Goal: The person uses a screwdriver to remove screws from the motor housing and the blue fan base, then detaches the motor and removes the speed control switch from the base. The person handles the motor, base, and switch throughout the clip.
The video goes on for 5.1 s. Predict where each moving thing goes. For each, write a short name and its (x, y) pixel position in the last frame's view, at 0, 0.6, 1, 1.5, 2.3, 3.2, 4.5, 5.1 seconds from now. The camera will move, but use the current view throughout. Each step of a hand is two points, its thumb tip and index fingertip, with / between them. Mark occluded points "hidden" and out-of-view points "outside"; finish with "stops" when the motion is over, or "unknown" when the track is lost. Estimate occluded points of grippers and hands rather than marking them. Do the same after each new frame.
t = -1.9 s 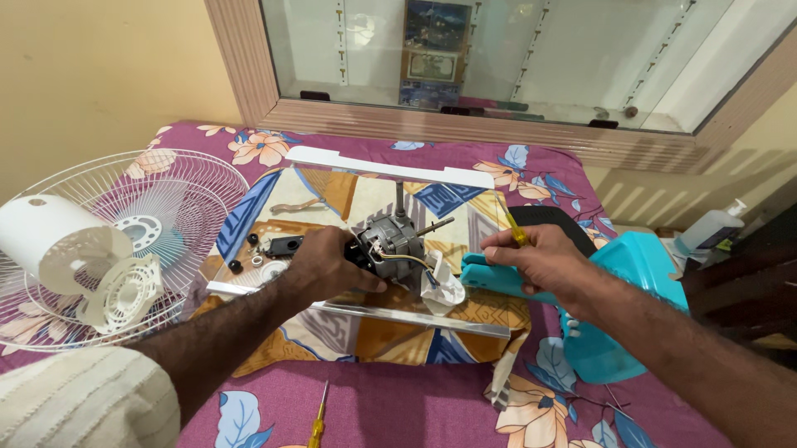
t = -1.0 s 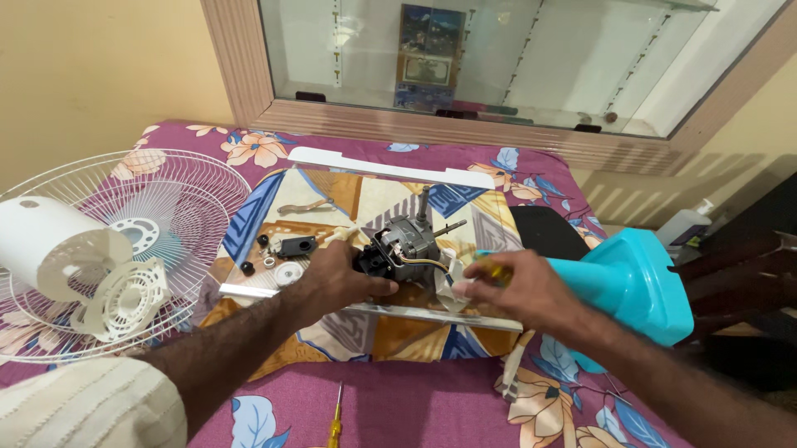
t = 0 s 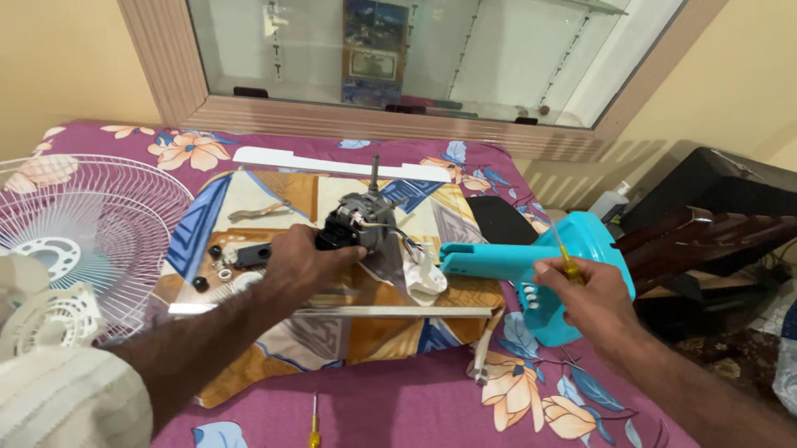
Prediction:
yellow-handled screwdriver: (568, 261) (523, 250) (521, 220) (508, 223) (404, 244) (450, 241) (423, 272) (636, 247)
grey fan motor: (362, 220) (326, 217) (326, 217) (326, 217) (333, 215) (345, 213) (352, 218) (344, 214)
left hand: (360, 255)/(338, 261) (299, 257)/(285, 262) (356, 285)/(334, 276) (340, 264)/(326, 268) (367, 241)/(355, 249) (374, 267)/(384, 255) (393, 274)/(378, 252) (365, 268)/(347, 240)
right hand: (539, 268)/(537, 271) (502, 263)/(496, 254) (498, 221)/(498, 248) (485, 229)/(488, 255) (381, 279)/(378, 236) (423, 264)/(422, 251) (420, 291)/(412, 281) (596, 247)/(633, 272)

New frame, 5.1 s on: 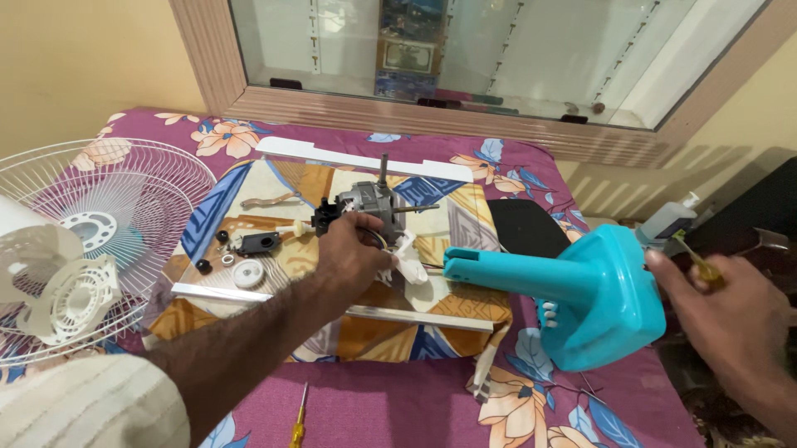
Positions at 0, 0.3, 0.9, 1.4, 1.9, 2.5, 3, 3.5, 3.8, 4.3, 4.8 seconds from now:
yellow-handled screwdriver: (702, 268) (705, 303) (659, 312) (655, 282) (618, 220) (581, 212) (531, 174) (569, 213) (569, 217) (517, 256) (647, 175)
blue fan base: (585, 290) (579, 293) (578, 295) (579, 300) (545, 290) (512, 324) (503, 309) (492, 240) (498, 210) (504, 203) (504, 233)
black speed control switch: hidden hidden hidden hidden (533, 350) (468, 348) (450, 314) (455, 281) (471, 252) (461, 250) (446, 265)
left hand: (393, 264)/(378, 233) (383, 251)/(344, 201) (378, 220)/(355, 211) (380, 210)/(344, 202) (378, 217)/(342, 193) (476, 317)/(476, 262) (421, 273)/(438, 229) (414, 238)/(419, 210) (424, 209)/(424, 201) (431, 196)/(432, 195) (458, 180)/(452, 173)
right hand: (651, 263)/(696, 296) (641, 306)/(670, 322) (588, 330)/(617, 321) (582, 301)/(591, 287) (554, 236)/(576, 232) (514, 225)/(520, 226) (470, 191)/(475, 191) (519, 227)/(537, 235) (528, 233)/(532, 241) (483, 267)/(497, 238) (571, 195)/(643, 159)

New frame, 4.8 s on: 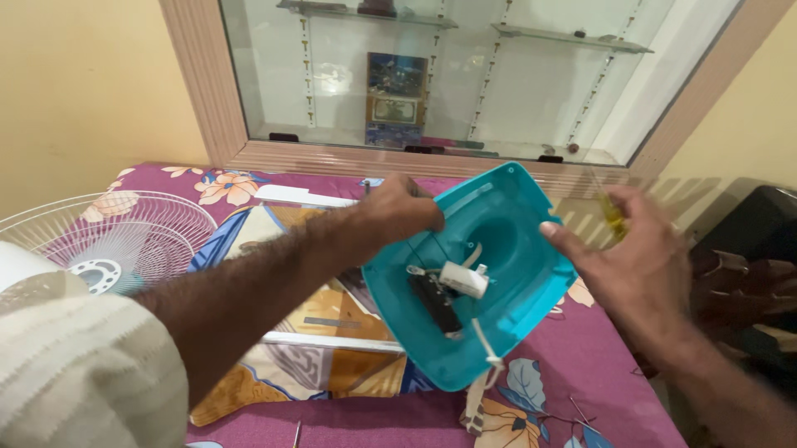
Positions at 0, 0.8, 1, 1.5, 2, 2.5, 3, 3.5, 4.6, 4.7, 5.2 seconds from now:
yellow-handled screwdriver: (610, 212) (585, 240) (594, 229) (505, 200) (515, 195) (494, 187) (516, 179) (517, 178) (505, 185) (513, 182) (508, 178)
blue fan base: (473, 268) (485, 223) (484, 210) (492, 219) (499, 228) (490, 228) (490, 225) (488, 228) (488, 230) (483, 224) (475, 222)
black speed control switch: (435, 302) (441, 211) (438, 198) (459, 211) (465, 218) (459, 220) (460, 217) (459, 219) (465, 222) (460, 216) (451, 213)
left hand: (441, 222)/(436, 216) (428, 231)/(428, 243) (433, 216)/(429, 212) (440, 205)/(449, 214) (467, 230)/(458, 223) (460, 239)/(448, 226) (463, 235)/(454, 224) (459, 241)/(447, 229) (468, 241)/(453, 218) (464, 239)/(449, 218) (453, 235)/(440, 221)
right hand: (545, 232)/(606, 197) (563, 243)/(550, 266) (567, 233)/(577, 239) (512, 205)/(508, 224) (521, 185)/(507, 213) (494, 183)/(509, 195) (487, 195)/(492, 175) (495, 192)/(505, 180) (537, 207)/(514, 186) (523, 196)/(501, 178) (514, 191)/(494, 175)

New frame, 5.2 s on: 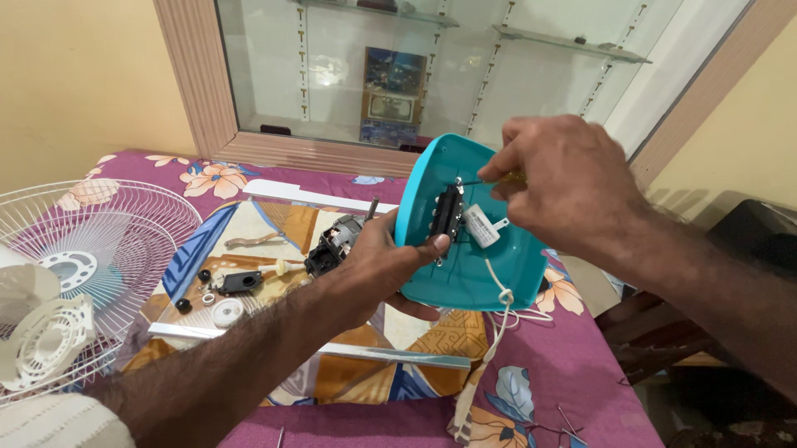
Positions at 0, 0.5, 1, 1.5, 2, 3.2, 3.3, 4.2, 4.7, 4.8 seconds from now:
yellow-handled screwdriver: (506, 182) (494, 185) (497, 174) (473, 154) (464, 166) (474, 186) (478, 184) (484, 175) stops
blue fan base: (471, 225) (469, 215) (467, 209) (464, 212) (464, 215) (469, 218) (471, 218) (466, 211) stops
black speed control switch: (446, 215) (440, 206) (437, 200) (439, 199) (440, 205) (445, 210) (446, 209) (437, 201) stops
left hand: (447, 238)/(434, 223) (444, 226)/(433, 215) (442, 219)/(428, 213) (444, 221)/(430, 215) (445, 225)/(432, 218) (448, 226)/(438, 217) (447, 224)/(439, 217) (440, 221)/(428, 216) stops
right hand: (512, 195)/(492, 178) (466, 187)/(482, 176) (485, 191)/(478, 172) (448, 161)/(461, 164) (447, 170)/(455, 156) (459, 194)/(460, 175) (466, 195)/(463, 175) (485, 161)/(489, 189) stops

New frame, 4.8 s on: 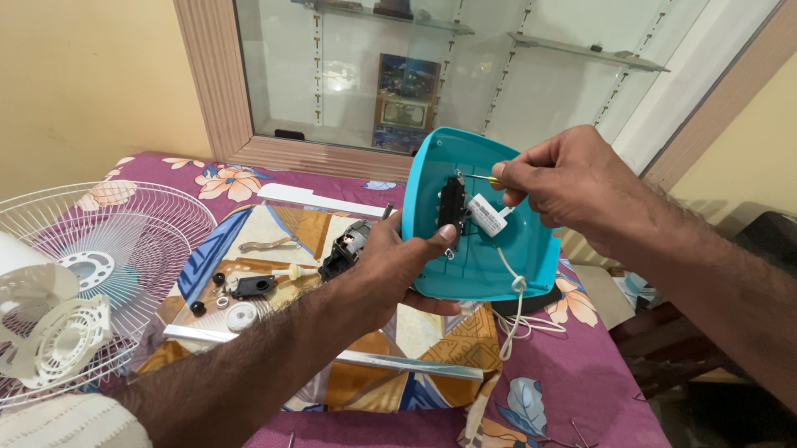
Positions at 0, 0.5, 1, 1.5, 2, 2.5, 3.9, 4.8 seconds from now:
yellow-handled screwdriver: (497, 180) (490, 178) (506, 169) (506, 170) (500, 156) (472, 164) (476, 162) (490, 159)
right hand: (499, 166)/(501, 191) (493, 173)/(504, 181) (486, 184)/(490, 162) (513, 179)/(489, 162) (476, 174)/(485, 173) (456, 168)/(467, 169) (463, 176)/(475, 178) (465, 184)/(476, 195)

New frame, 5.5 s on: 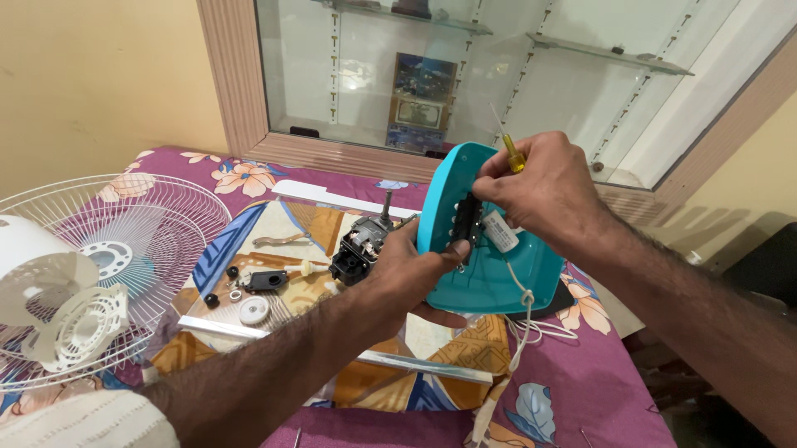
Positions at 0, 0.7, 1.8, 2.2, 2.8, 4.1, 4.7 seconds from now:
yellow-handled screwdriver: (513, 154) (508, 159) (524, 171) (521, 174) (531, 179) (545, 186) (542, 189)
blue fan base: (488, 233) (487, 233) (484, 239) (485, 242) (487, 244) (488, 242) (486, 250)
black speed control switch: (466, 223) (465, 223) (465, 230) (466, 234) (468, 235) (469, 233) (469, 241)
left hand: (467, 242)/(456, 229) (469, 243)/(455, 231) (467, 251)/(454, 239) (467, 254)/(456, 241) (468, 256)/(459, 243) (469, 253)/(458, 240) (467, 263)/(459, 242)
right hand: (480, 187)/(488, 185) (477, 189)/(475, 183) (479, 190)/(487, 199) (478, 204)/(484, 200) (482, 204)/(491, 205) (486, 203)/(496, 201) (486, 213)/(496, 202)

